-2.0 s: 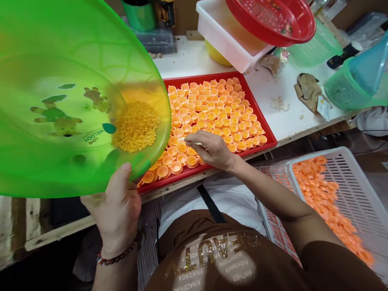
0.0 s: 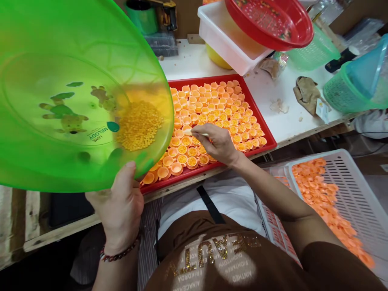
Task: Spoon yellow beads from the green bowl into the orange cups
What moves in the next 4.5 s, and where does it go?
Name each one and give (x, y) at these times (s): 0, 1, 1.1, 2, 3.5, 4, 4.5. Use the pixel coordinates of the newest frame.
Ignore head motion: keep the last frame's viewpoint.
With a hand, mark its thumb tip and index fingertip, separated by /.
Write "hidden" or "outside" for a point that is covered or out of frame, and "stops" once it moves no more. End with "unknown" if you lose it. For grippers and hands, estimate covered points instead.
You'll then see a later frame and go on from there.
green plastic bowl: (73, 94) (75, 92) (78, 88) (44, 100) (61, 87) (103, 75) (67, 83)
small cream plastic spoon: (195, 133) (189, 126) (182, 124) (188, 129) (182, 120) (184, 116) (199, 117)
left hand: (138, 159)/(118, 147) (144, 160)/(118, 148) (152, 159)/(131, 149) (119, 162)/(96, 148) (136, 152)/(112, 139) (163, 145)/(143, 132) (137, 149)/(109, 136)
right hand: (194, 134)/(191, 136) (190, 125)/(186, 128) (180, 121)/(180, 128) (185, 125)/(186, 129) (184, 123)/(179, 125) (176, 106)/(181, 115) (196, 114)/(197, 119)

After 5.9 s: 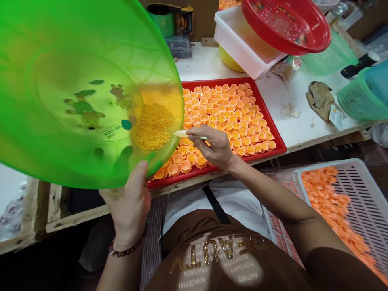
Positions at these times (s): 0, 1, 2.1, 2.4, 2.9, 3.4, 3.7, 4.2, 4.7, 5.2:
green plastic bowl: (85, 91) (66, 104) (72, 109) (95, 103) (68, 113) (77, 102) (49, 112) (19, 131) (39, 118) outside
small cream plastic spoon: (188, 134) (185, 149) (193, 162) (181, 140) (193, 161) (182, 123) (173, 135) (180, 161) (159, 140) (168, 145)
left hand: (149, 160)/(130, 150) (139, 169)/(121, 161) (138, 171)/(118, 164) (159, 170)/(143, 161) (133, 174)/(116, 168) (144, 172)/(132, 161) (131, 176)/(113, 167) (110, 186)/(83, 181) (136, 181)/(112, 172) (93, 191)/(50, 183)
right hand: (191, 138)/(185, 138) (189, 153)/(180, 152) (195, 163)/(188, 165) (180, 136)/(180, 143) (195, 162)/(191, 165) (176, 122)/(177, 128) (173, 127)/(177, 133) (177, 163)/(175, 166) (153, 137)/(156, 143) (163, 143)/(166, 149)

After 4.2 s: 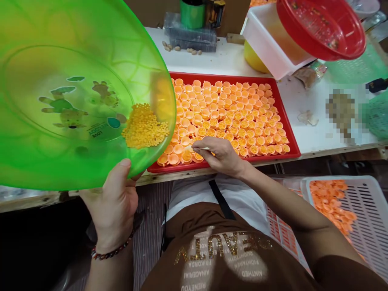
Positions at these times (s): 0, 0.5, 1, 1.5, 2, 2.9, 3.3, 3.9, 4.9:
green plastic bowl: (73, 92) (90, 83) (44, 92) (64, 85) (108, 75) (79, 72) (91, 78) (37, 84) (36, 79)
small cream plastic spoon: (198, 148) (179, 126) (188, 132) (181, 117) (177, 126) (178, 121) (167, 129) (178, 129) (195, 119)
left hand: (136, 159)/(115, 150) (160, 158)/(139, 146) (121, 160)/(87, 146) (140, 160)/(110, 144) (158, 149)/(142, 135) (153, 149)/(137, 139) (153, 150)/(137, 138) (125, 154)/(94, 141) (123, 149)/(102, 139)
right hand: (195, 149)/(193, 152) (173, 122)/(176, 129) (184, 128)/(185, 135) (180, 121)/(176, 124) (177, 121)/(178, 124) (176, 118)/(176, 126) (168, 123)/(168, 126) (179, 132)/(174, 133) (191, 115)/(191, 121)

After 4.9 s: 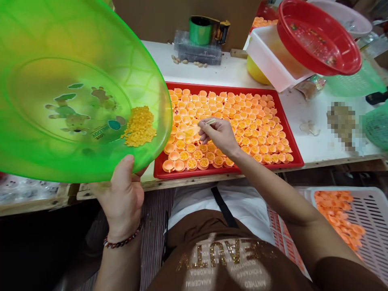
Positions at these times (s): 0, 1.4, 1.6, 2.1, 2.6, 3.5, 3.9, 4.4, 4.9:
green plastic bowl: (72, 92) (111, 86) (104, 89) (50, 98) (71, 96) (59, 101) (74, 96) (90, 94) (38, 105)
small cream plastic spoon: (202, 127) (184, 118) (176, 128) (184, 146) (187, 128) (189, 150) (187, 129) (169, 140) (177, 162)
left hand: (137, 154)/(119, 145) (161, 154)/(144, 140) (159, 155)/(139, 142) (130, 161)/(91, 145) (144, 160)/(117, 143) (131, 159)/(104, 148) (143, 160)/(119, 145) (153, 159)/(135, 149) (122, 163)/(87, 150)
right hand: (199, 123)/(198, 129) (179, 116)/(180, 119) (174, 122)/(178, 127) (181, 144)/(183, 149) (187, 119)/(188, 126) (185, 147)/(189, 153) (187, 129)/(183, 133) (169, 135)/(170, 139) (175, 163)/(171, 165)

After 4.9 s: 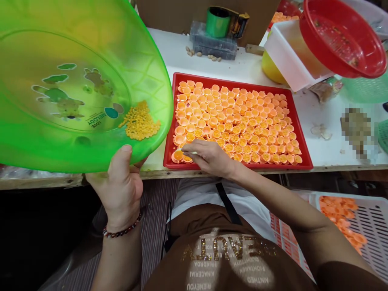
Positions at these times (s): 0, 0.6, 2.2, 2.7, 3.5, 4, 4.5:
green plastic bowl: (69, 82) (114, 72) (105, 69) (92, 71) (70, 74) (108, 61) (113, 64)
small cream plastic spoon: (189, 153) (176, 127) (184, 110) (172, 127) (190, 129) (181, 119) (180, 121)
left hand: (138, 148)/(108, 131) (169, 144)/(149, 127) (166, 144)/(147, 131) unknown
right hand: (187, 153)/(182, 155) (171, 123)/(174, 129) (180, 106)/(180, 109) (166, 125)/(168, 129) (188, 128)/(182, 128) (181, 118)/(179, 120) (180, 116)/(180, 119)

